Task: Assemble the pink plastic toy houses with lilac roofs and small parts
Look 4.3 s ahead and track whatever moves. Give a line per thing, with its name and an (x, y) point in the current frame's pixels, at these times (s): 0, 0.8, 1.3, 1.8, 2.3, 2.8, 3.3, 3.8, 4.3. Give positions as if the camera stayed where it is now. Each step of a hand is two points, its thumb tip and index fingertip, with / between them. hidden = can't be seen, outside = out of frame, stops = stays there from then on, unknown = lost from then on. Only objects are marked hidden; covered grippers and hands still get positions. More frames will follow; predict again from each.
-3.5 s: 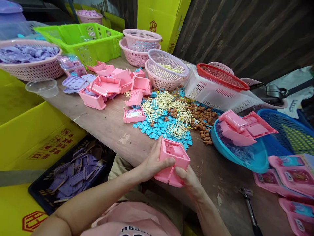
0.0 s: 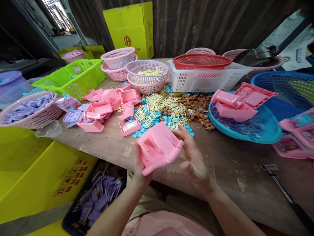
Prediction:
pink toy house half with ribbed wall: (156, 141) (158, 137) (165, 149) (148, 156) (152, 158) (154, 158) (154, 161) (149, 150) (147, 161)
pink toy house half with door: (162, 154) (162, 149) (166, 169) (149, 151) (153, 152) (155, 152) (155, 155) (149, 157) (147, 168)
ratchet wrench with black handle: (291, 200) (291, 200) (291, 200) (284, 192) (195, 169) (182, 165) (183, 173) (185, 167) (178, 168)
left hand: (134, 142)/(148, 135) (142, 138)/(154, 136) (158, 172)/(160, 147) (148, 138)/(149, 146) (152, 148)/(146, 137) (152, 147)/(145, 137) (155, 149)/(150, 137) (153, 161)/(144, 136) (144, 172)/(146, 139)
right hand: (180, 166)/(177, 127) (174, 147)/(166, 132) (170, 168)/(171, 136) (277, 182)/(270, 185) (183, 159)/(175, 155) (177, 157)/(169, 150) (177, 164)/(168, 156) (175, 159)/(169, 154) (163, 160)/(157, 157)

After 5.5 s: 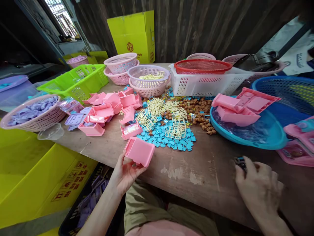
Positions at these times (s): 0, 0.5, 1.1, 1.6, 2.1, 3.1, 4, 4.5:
pink toy house half with ribbed wall: (140, 151) (137, 150) (133, 149) stops
pink toy house half with door: (139, 158) (135, 157) (130, 156) stops
ratchet wrench with black handle: (253, 180) (263, 195) stops
pink toy house half with door: (228, 103) (228, 103) (239, 92) (183, 141) (196, 138) (197, 178) (201, 173) (198, 176)
pink toy house half with ribbed wall: (128, 115) (128, 115) (128, 115) (128, 115) (129, 114) (184, 171) (179, 168) (177, 170)
right hand: (235, 164)/(237, 159) (240, 123)/(241, 112) (246, 90)/(242, 94) (188, 134)/(188, 121) (197, 139)/(194, 117) (194, 195)/(201, 156) (198, 184)/(201, 150) (192, 186)/(196, 150)

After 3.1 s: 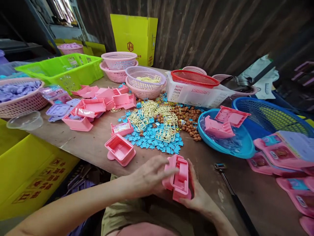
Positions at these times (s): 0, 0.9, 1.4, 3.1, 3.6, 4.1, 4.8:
pink toy house half with door: (182, 180) (186, 175) (183, 177) (181, 175) (181, 174) (181, 162) (164, 182)
pink toy house half with ribbed wall: (170, 173) (165, 170) (164, 172) hidden (170, 173) (174, 153) (163, 162)
left hand: (166, 189)/(177, 170) (170, 174)/(168, 146) (169, 175)/(166, 147) unknown
right hand: (177, 196)/(187, 159) (183, 185)/(187, 153) (178, 187)/(183, 153) (177, 172)/(173, 156) (174, 170)/(173, 154) (167, 171)/(193, 152) (168, 178)/(174, 155)

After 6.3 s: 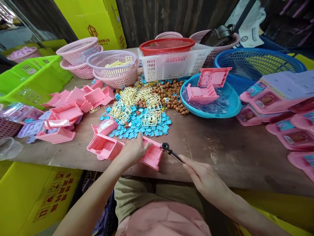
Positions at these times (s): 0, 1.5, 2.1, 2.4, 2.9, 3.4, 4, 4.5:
ratchet wrench with black handle: (191, 169) (189, 168) (178, 160) (192, 149) (235, 154) (231, 158) stops
pink toy house half with door: (152, 153) (149, 160) (149, 160) (147, 162) (147, 161) (150, 154) (150, 156) hidden
pink toy house half with ribbed wall: (151, 161) (151, 152) (150, 152) (149, 155) (151, 143) (152, 143) (150, 143) hidden
left hand: (150, 142)/(142, 135) (154, 161)/(142, 133) (152, 163)/(140, 134) (146, 170)/(136, 134) (138, 160)/(137, 138) (138, 148)/(151, 151) (128, 163)/(129, 158) (116, 154)/(116, 148)
right hand: (187, 164)/(175, 156) (182, 161)/(172, 155) (171, 156)/(161, 148) (184, 144)/(179, 137) (229, 148)/(227, 147) (147, 167)/(158, 135) (149, 162)/(153, 138) unknown

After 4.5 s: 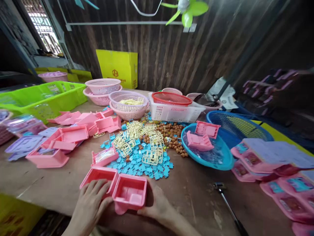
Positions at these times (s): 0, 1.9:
pink toy house half with flat wall: (108, 125) (133, 155)
left hand: (111, 194)/(112, 184) (128, 159)/(136, 148)

